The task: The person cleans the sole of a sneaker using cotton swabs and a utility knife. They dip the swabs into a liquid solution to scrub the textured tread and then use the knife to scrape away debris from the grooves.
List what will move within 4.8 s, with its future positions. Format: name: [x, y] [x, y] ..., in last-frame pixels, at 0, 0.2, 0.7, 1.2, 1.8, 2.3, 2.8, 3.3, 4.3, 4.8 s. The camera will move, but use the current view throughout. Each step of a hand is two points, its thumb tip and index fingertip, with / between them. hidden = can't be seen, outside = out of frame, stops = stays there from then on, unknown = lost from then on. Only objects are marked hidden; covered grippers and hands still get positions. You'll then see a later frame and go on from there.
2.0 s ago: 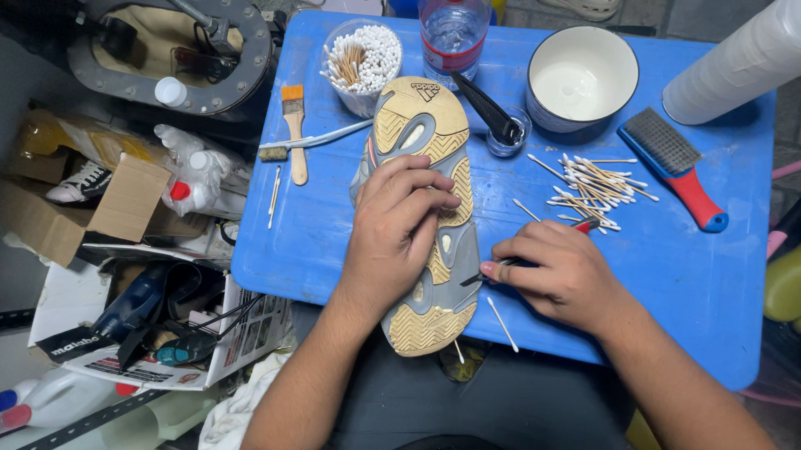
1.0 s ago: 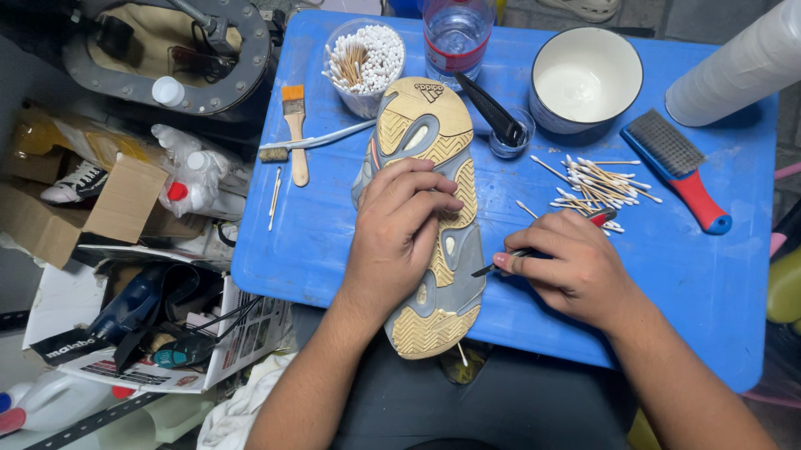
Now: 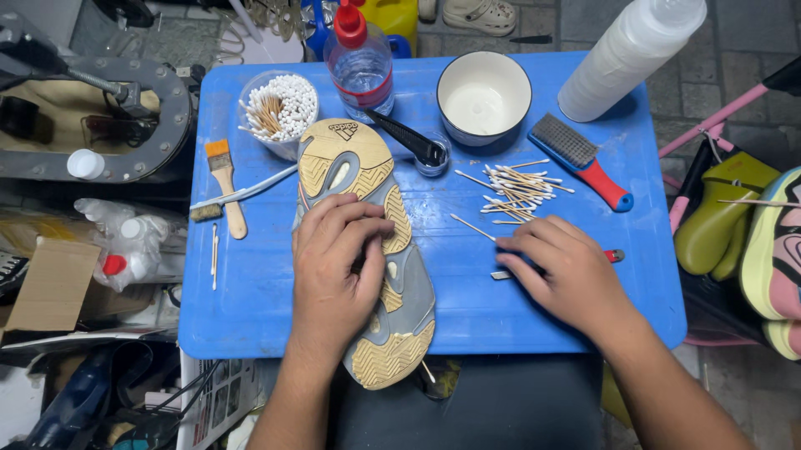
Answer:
black long-handled brush: [405, 136] [405, 136] [407, 139] [452, 118] [506, 179] [461, 354] [463, 333] [462, 343] [450, 139] [486, 278]
right hand: [502, 266]/[504, 248] [484, 243]/[490, 234] [424, 177]/[426, 138] [437, 130]/[453, 120] [516, 176]/[510, 166] [460, 362]/[463, 347] [462, 337]/[461, 321] [459, 348]/[461, 332] [446, 134]/[450, 128] [497, 280]/[492, 262]

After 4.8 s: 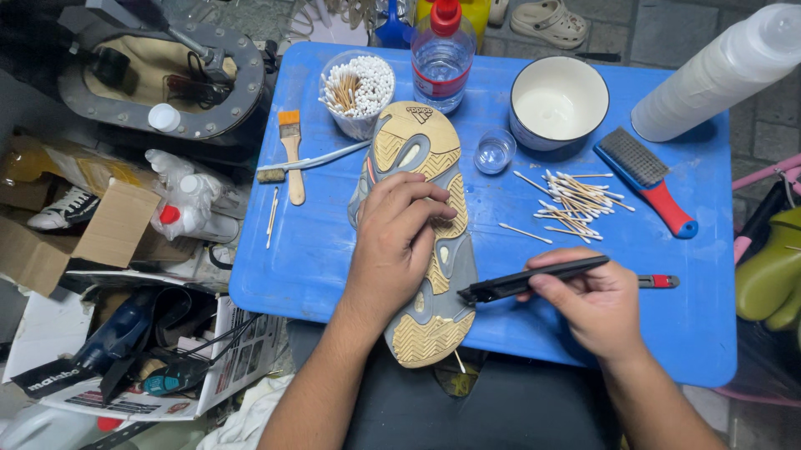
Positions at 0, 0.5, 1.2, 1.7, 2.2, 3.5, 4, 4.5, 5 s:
red and grey utility knife: [613, 281] [613, 281] [613, 281] [613, 281] [613, 281] [613, 281] [573, 278] [526, 266] [518, 265]
black long-handled brush: [533, 278] [522, 275] [518, 263] [529, 244] [535, 233] [521, 118] stops
right hand: [541, 282]/[537, 263] [528, 281]/[527, 263] [524, 262]/[520, 251] [535, 240]/[534, 231] [539, 230]/[537, 220] [553, 232]/[561, 219] [532, 294]/[529, 273] [483, 273]/[483, 261] [481, 268]/[483, 258]

